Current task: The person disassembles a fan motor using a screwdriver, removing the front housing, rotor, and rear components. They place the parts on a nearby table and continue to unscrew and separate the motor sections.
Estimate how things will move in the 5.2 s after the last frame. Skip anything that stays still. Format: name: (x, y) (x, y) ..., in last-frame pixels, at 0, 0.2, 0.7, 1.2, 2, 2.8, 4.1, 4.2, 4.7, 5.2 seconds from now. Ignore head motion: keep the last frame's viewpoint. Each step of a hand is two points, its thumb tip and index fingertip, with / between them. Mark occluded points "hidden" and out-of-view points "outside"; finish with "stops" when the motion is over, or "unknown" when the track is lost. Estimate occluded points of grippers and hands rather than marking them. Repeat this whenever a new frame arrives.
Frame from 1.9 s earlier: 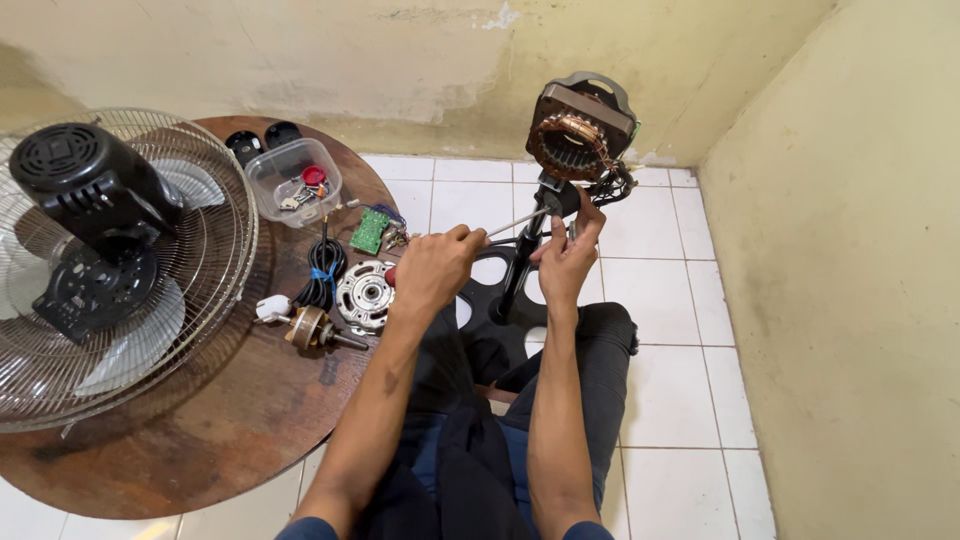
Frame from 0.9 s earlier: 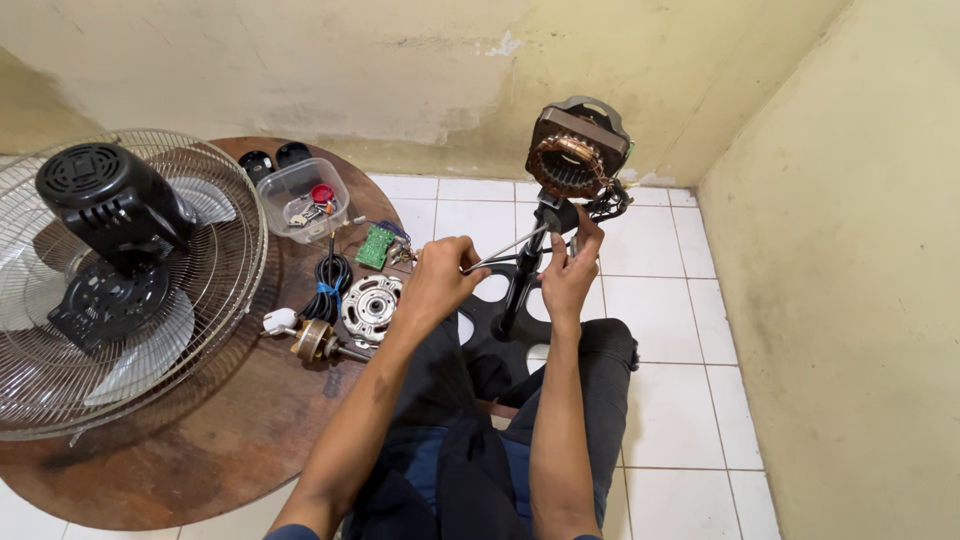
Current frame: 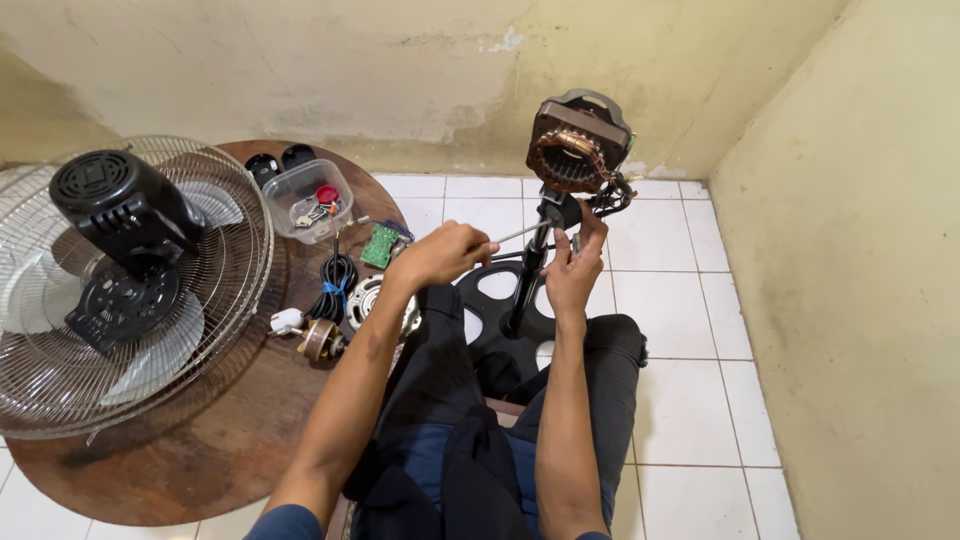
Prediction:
left hand: (498, 247)/(488, 261) (497, 243)/(485, 237) (499, 255)/(491, 255) (499, 239)/(489, 238) (500, 245)/(496, 247) (509, 241)/(501, 245) (522, 232)/(511, 232) (520, 228)/(509, 229) (525, 229)/(514, 226) (515, 226)/(508, 228)

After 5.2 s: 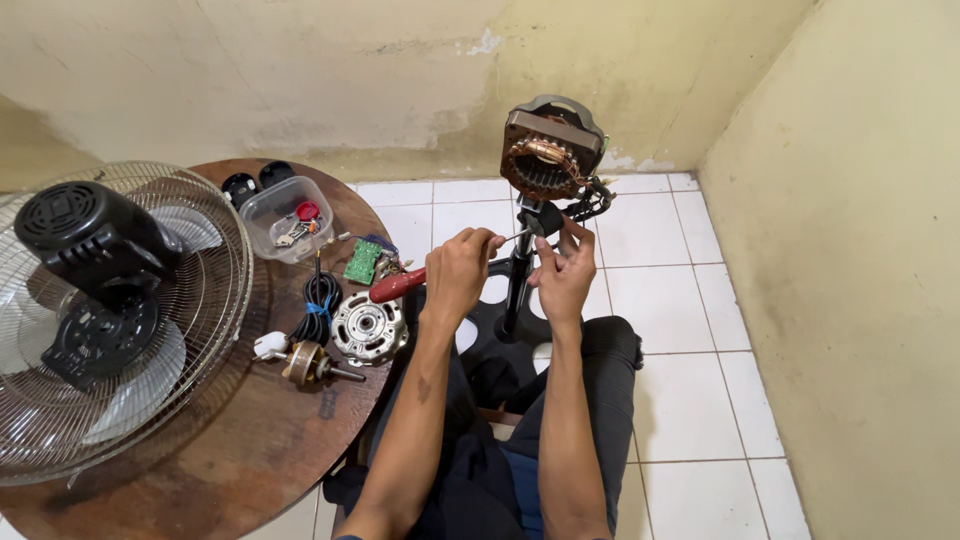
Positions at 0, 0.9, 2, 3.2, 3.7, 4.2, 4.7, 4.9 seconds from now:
red-handled screwdriver: (447, 262) (449, 267) (453, 273) (447, 270) (442, 265) (439, 270) (448, 273) (458, 283)
left hand: (501, 238)/(494, 240) (508, 239)/(501, 238) (506, 240)/(502, 241) (512, 235)/(503, 241) (514, 230)/(502, 239) (517, 233)/(506, 238) (519, 232)/(513, 235) (523, 238)/(513, 229)
right hand: (539, 238)/(560, 222) (542, 237)/(563, 224) (571, 222)/(561, 212) (570, 216)/(565, 207) (568, 215)/(563, 208) (561, 219)/(556, 210) (567, 211)/(560, 207) (563, 207)/(559, 204)

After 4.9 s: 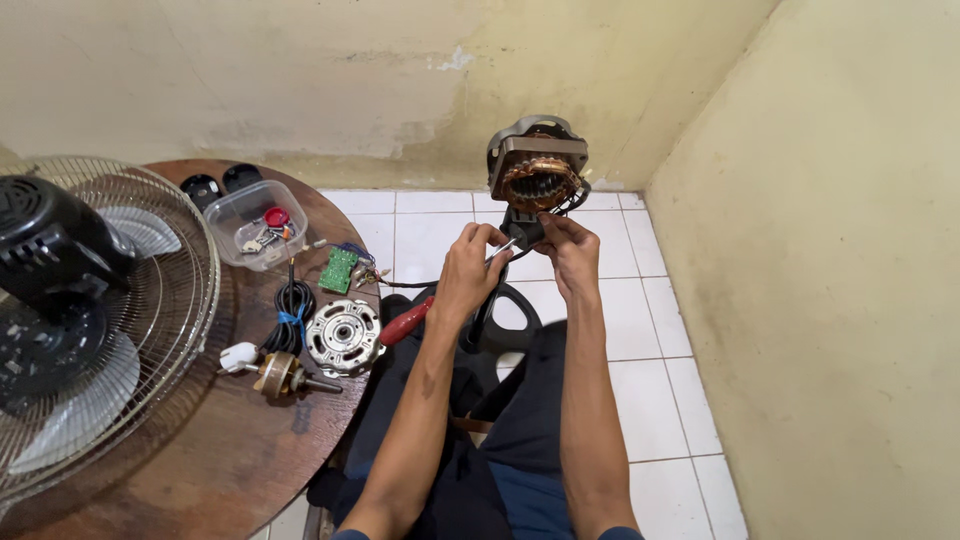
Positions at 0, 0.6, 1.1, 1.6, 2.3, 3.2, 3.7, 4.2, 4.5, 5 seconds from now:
red-handled screwdriver: (444, 293) (433, 284) (437, 291) (434, 291) (429, 279) (429, 289) hidden hidden hidden hidden

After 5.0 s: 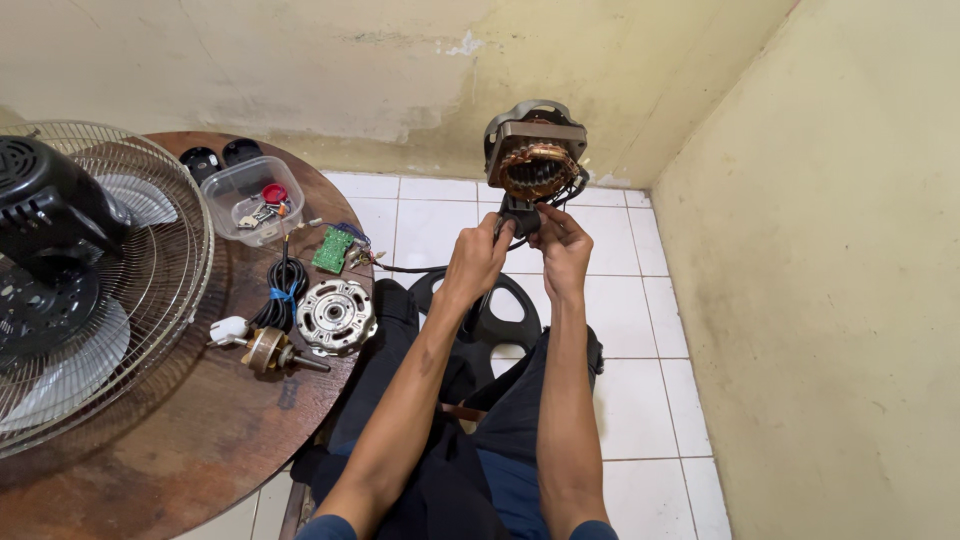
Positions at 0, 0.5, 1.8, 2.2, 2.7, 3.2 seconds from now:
left hand: (511, 222)/(501, 232) (510, 223)/(506, 237) (508, 219)/(509, 241) (507, 223)/(506, 245) (508, 226)/(507, 246) (502, 239)/(505, 263)
right hand: (541, 219)/(537, 209) (542, 216)/(538, 208) (548, 224)/(534, 221) (546, 216)/(529, 227) (545, 217)/(534, 219) (563, 222)/(551, 222)

